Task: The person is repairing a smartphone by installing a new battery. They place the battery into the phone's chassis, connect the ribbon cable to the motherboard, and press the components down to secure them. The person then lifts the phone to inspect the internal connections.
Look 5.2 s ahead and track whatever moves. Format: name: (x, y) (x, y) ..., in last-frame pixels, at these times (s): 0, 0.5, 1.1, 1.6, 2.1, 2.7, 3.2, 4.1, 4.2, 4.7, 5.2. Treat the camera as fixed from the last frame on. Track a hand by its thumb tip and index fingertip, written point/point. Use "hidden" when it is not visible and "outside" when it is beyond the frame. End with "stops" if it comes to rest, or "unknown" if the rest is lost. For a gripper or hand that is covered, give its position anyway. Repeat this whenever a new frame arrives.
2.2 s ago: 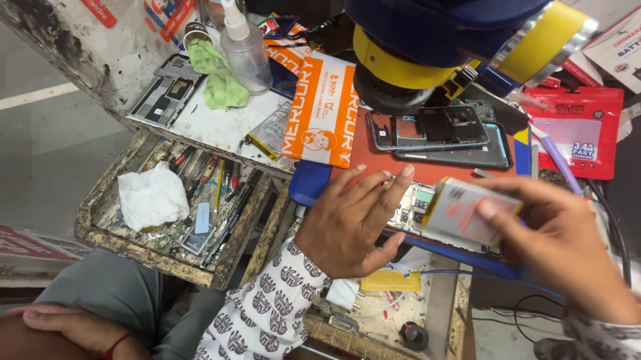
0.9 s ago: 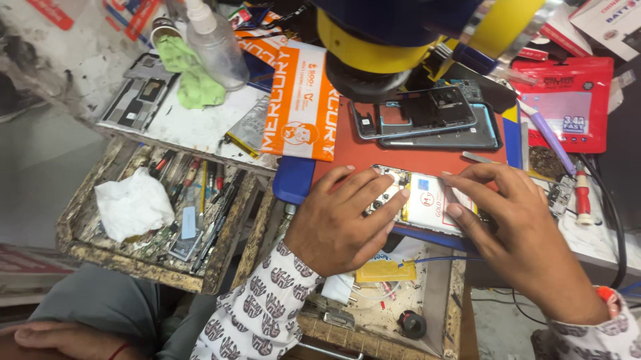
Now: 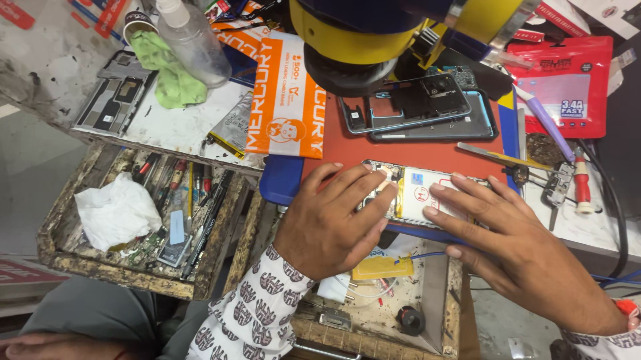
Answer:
left hand: (382, 222)/(392, 188) (378, 224)/(389, 202) (376, 226)/(389, 203) (377, 227)/(387, 204) stops
right hand: (450, 253)/(425, 212) (445, 257)/(429, 211) (428, 265)/(415, 206) (421, 262)/(408, 207) (422, 258)/(412, 202) (404, 250)/(408, 203) (411, 241)/(416, 208) (429, 243)/(415, 203) (430, 241)/(416, 212) (408, 233)/(400, 183) (400, 238)/(406, 180)

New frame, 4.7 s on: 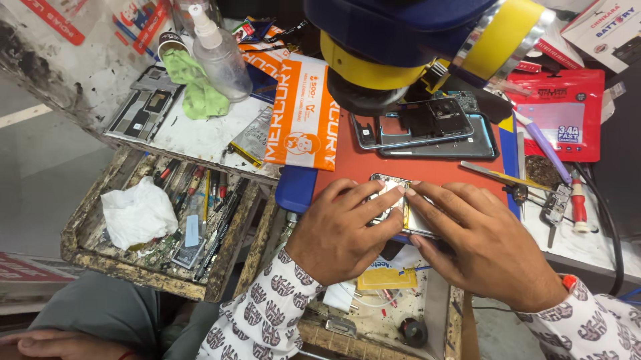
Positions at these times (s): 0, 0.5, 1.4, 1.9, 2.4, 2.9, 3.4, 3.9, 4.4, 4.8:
right hand: (416, 240)/(410, 193) (408, 246)/(415, 190) (420, 237)/(417, 192) (411, 199)/(406, 187) (424, 216)/(412, 192) (443, 223)/(406, 198) (437, 228)/(410, 200) (433, 223)/(405, 198) (431, 215)/(407, 192) (423, 208)/(412, 189)

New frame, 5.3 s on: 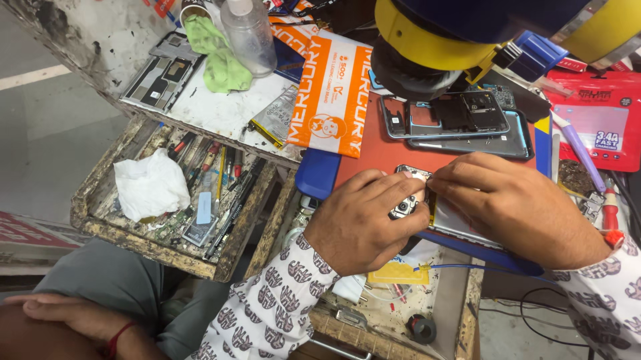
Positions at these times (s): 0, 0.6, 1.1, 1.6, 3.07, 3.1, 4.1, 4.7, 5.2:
left hand: (406, 229)/(419, 211) (406, 230)/(421, 212) (405, 231)/(421, 212) (406, 229)/(422, 209) (405, 229)/(425, 202) (406, 229)/(426, 201) (426, 184)/(422, 176) (424, 183)/(418, 178) (421, 183)/(417, 176)
right hand: (452, 209)/(430, 185) (464, 222)/(438, 182) (469, 225)/(432, 190) (461, 217)/(443, 184) (455, 242)/(457, 185) (456, 241)/(457, 185) (452, 238)/(454, 186) (452, 239)/(451, 187) (457, 212)/(456, 180)

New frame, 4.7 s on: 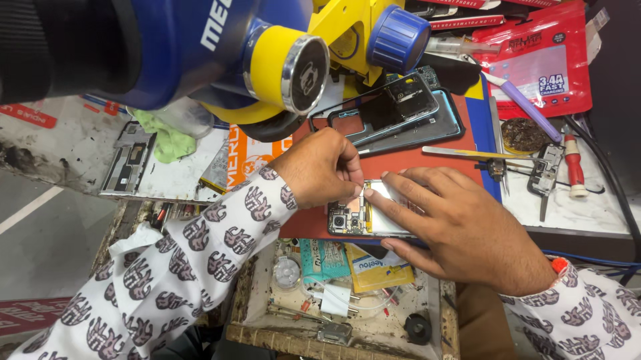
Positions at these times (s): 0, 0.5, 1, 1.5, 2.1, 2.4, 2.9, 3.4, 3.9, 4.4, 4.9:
white phone battery with yellow edges: (401, 208) (401, 208) (401, 208) (401, 208) (401, 208) (401, 208) (394, 213) (392, 223) (396, 230) (390, 235) (418, 309)
open smartphone with exposed motherboard: (387, 208) (387, 208) (387, 208) (387, 208) (387, 208) (387, 208) (379, 213) (375, 223) (380, 228) (374, 232) (407, 296)
left hand: (359, 191)/(353, 188) (360, 191)/(353, 185) (356, 196)/(349, 190) (357, 193)/(352, 188) (357, 187)/(349, 183) (355, 187)/(350, 183) (307, 217)/(303, 225) (366, 255)/(370, 247) (375, 252)/(378, 254) (374, 251)/(377, 252) (379, 328)/(386, 297)
right hand: (391, 243)/(372, 194) (384, 217)/(375, 185) (389, 199)/(373, 185) (393, 205)/(370, 187) (398, 205)/(369, 184) (372, 213)/(368, 183) (388, 257)/(382, 191) (393, 264)/(380, 207) (394, 271)/(381, 214) (391, 285)/(384, 225) (432, 309)/(425, 259)

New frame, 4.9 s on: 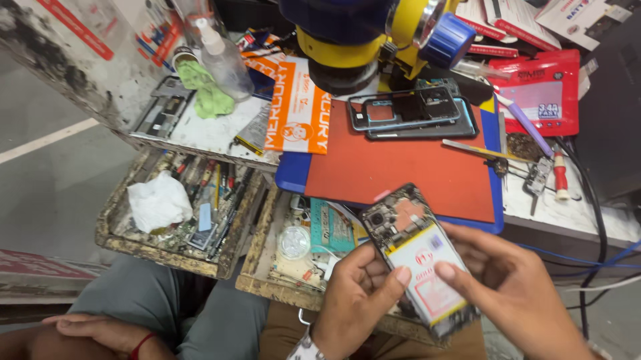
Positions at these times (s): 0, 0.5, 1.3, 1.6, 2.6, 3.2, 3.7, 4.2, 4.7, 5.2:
white phone battery with yellow edges: (429, 274) outside outside outside outside hidden hidden hidden hidden hidden
open smartphone with exposed motherboard: (421, 261) outside outside outside outside outside outside outside outside outside
left hand: (402, 273)/(407, 253) outside/(403, 326) outside outside outside outside outside outside outside outside
right hand: (443, 272)/(437, 234) outside outside outside outside outside outside outside outside outside

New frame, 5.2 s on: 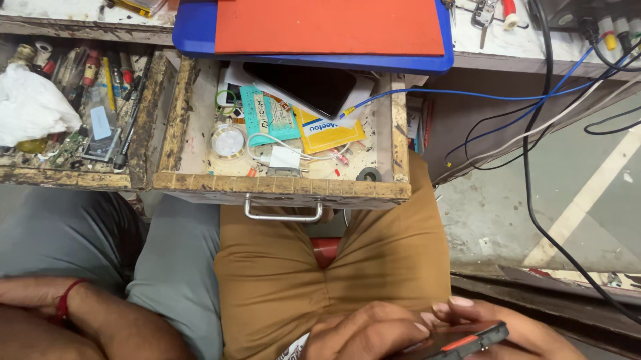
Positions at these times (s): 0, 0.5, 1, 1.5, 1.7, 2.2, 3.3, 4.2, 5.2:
open smartphone with exposed motherboard: (451, 347) (421, 322) (409, 317) (413, 317) (417, 311) (437, 307) (438, 304) (460, 337) (466, 348)
left hand: (418, 342)/(417, 324) (423, 321)/(406, 297) (410, 316)/(410, 280) (413, 318)/(404, 285) (405, 319)/(402, 289) (399, 322)/(396, 298) (403, 325)/(402, 301) (411, 346)/(407, 325) outside/(426, 336)
right hand: (484, 353)/(451, 318) (467, 351)/(462, 314) (439, 323)/(454, 305) (451, 313)/(453, 299) (459, 309)/(461, 299) (492, 308)/(477, 267) (493, 315)/(481, 284) (508, 348)/(509, 331) (492, 337)/(547, 328)

